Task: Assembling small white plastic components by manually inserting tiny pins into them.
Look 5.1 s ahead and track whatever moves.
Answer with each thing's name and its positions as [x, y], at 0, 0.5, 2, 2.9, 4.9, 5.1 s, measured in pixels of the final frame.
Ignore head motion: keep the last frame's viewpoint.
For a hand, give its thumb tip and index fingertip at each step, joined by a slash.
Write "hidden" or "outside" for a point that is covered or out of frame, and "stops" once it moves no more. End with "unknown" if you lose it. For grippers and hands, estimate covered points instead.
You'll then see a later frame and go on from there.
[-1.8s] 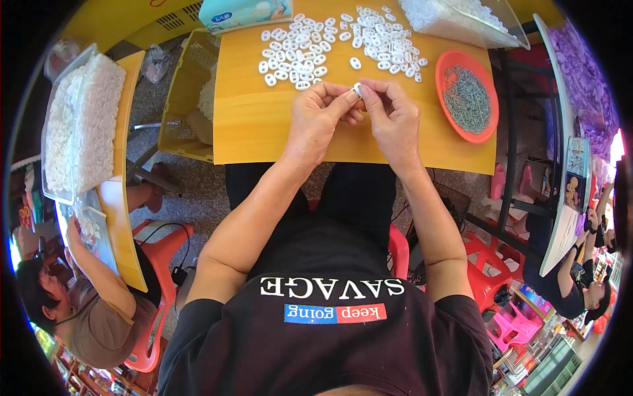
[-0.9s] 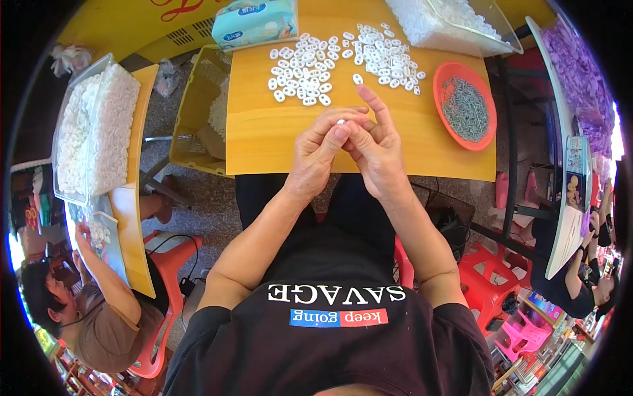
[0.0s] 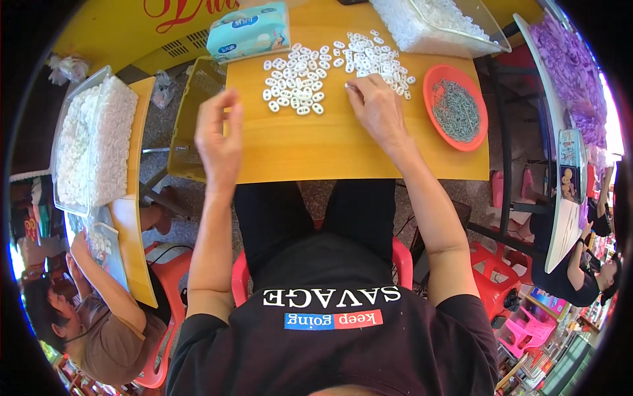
white oval two-hole shell: [348, 86] [342, 101] [333, 106] [333, 106] hidden hidden
white oval two-hole shell: hidden hidden [379, 103] [341, 97] hidden hidden
small white plastic insert: hidden hidden hidden hidden [344, 73] [363, 98]
left hand: [239, 106]/[234, 92] [342, 128]/[348, 120] [343, 130]/[349, 122] [363, 158]/[351, 155] [368, 158]/[355, 157] [368, 157]/[355, 156]
right hand: [351, 90]/[354, 86] [353, 106]/[353, 100] [379, 106]/[380, 94] [347, 106]/[349, 98] [354, 86]/[352, 78] [354, 69]/[354, 67]

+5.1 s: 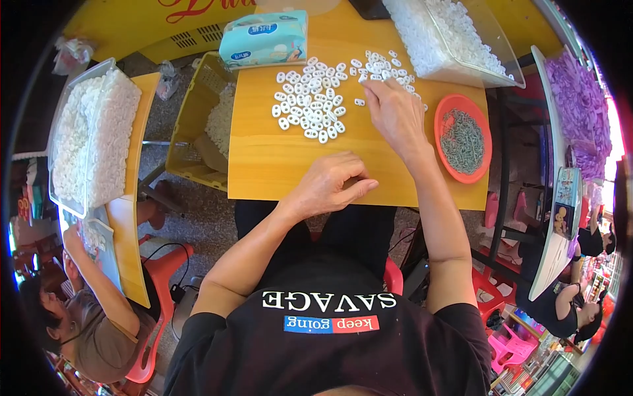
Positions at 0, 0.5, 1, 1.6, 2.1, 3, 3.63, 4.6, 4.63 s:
small white plastic insert: hidden hidden [381, 123] [381, 133] [379, 153] [387, 159] [377, 159] [374, 139] [374, 140]
left hand: [373, 185]/[360, 182] [372, 184]/[360, 181] [371, 181]/[361, 178] [361, 162]/[360, 154] [371, 160]/[373, 153] [383, 163]/[382, 159] [373, 160]/[373, 157] [370, 141]/[370, 139] [370, 141]/[371, 140]
right hand: [369, 92]/[369, 89] [367, 111]/[361, 101] [390, 129]/[390, 123] [384, 136]/[389, 132] [385, 157]/[377, 150] [402, 162]/[402, 158] [445, 124]/[447, 123] [388, 137]/[380, 135] [389, 137]/[380, 135]

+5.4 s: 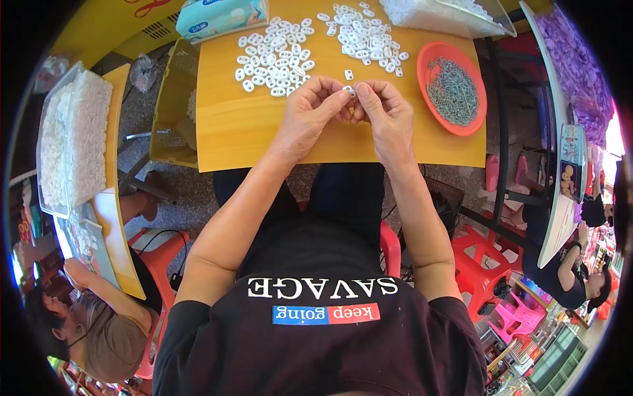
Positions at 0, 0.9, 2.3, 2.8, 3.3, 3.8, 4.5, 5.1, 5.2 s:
right hand: [362, 87]/[356, 88] [359, 87]/[355, 89] [390, 76]/[393, 74] [374, 91]/[383, 90] [376, 92]/[384, 84] [376, 87]/[370, 76] [376, 81]/[370, 72] [373, 91]/[371, 86] [376, 88]/[371, 83]

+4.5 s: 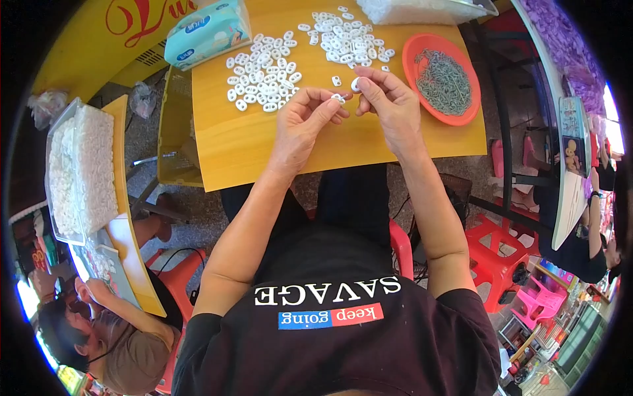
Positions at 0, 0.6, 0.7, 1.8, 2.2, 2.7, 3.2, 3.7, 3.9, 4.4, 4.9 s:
small white plastic insert: [336, 80] [336, 80] [336, 80] [336, 80] [336, 80] [336, 80] [336, 80] [336, 80] [336, 80] [337, 80] [358, 88]
white oval two-hole shell: [356, 85] [353, 92] [351, 88] [349, 88] [345, 90] [342, 92] [320, 121] [248, 137] [173, 124] hidden hidden
left hand: [333, 101]/[337, 99] [329, 99]/[333, 96] [331, 99]/[331, 96] [335, 99]/[333, 99] [335, 98]/[334, 99] [338, 99]/[338, 101] [318, 128]/[334, 115] [253, 139]/[256, 126] [185, 123]/[172, 111] [282, 118]/[284, 100] [332, 105]/[336, 94]
right hand: [362, 83]/[355, 75] [360, 94]/[358, 89] [362, 91]/[357, 86] [359, 89]/[358, 84] [354, 91]/[354, 85] [349, 98]/[349, 93] [333, 125]/[339, 94] [307, 130]/[303, 107] [346, 90]/[345, 84] [343, 84]/[346, 79] [366, 89]/[364, 83]

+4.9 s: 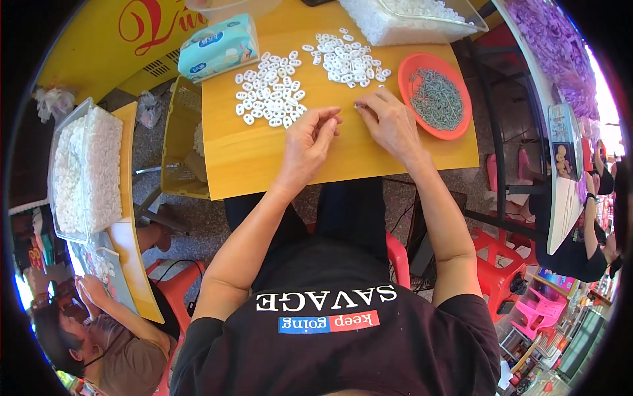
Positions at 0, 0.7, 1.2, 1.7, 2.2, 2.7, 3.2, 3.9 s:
small white plastic insert: hidden [356, 93] [353, 93] [353, 93] [349, 92] [333, 106] [335, 120] [332, 125]
left hand: [334, 122]/[338, 112] [336, 124]/[342, 115] [336, 124]/[341, 115] [337, 123]/[341, 115] [337, 123]/[340, 116] [332, 117]/[331, 104] [330, 125]/[331, 119] [330, 128]/[330, 124]
right hand: [365, 107]/[364, 101] [366, 95]/[368, 91] [358, 88]/[357, 83] [359, 86]/[361, 83] [355, 95]/[358, 90] [341, 107]/[334, 116] [345, 126]/[347, 121] [431, 90]/[433, 87]

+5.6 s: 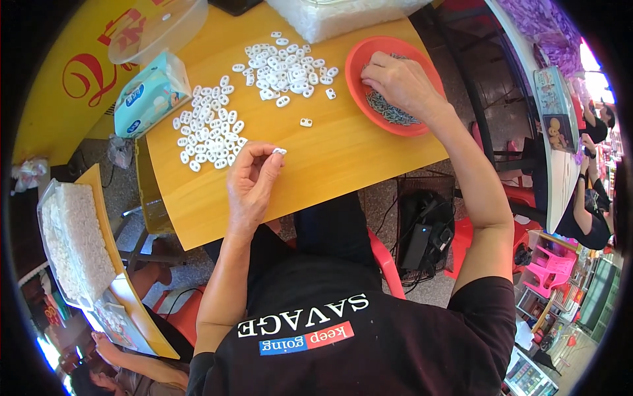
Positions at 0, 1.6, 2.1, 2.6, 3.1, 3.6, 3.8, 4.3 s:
tiny metal pin: hidden hidden [360, 74] [288, 139] [288, 146] [284, 146] stops
right hand: [372, 80]/[372, 77] [371, 78]/[372, 72] [364, 78]/[361, 69] [291, 135]/[287, 133] [291, 135]/[288, 136] [281, 139]/[285, 139] stops

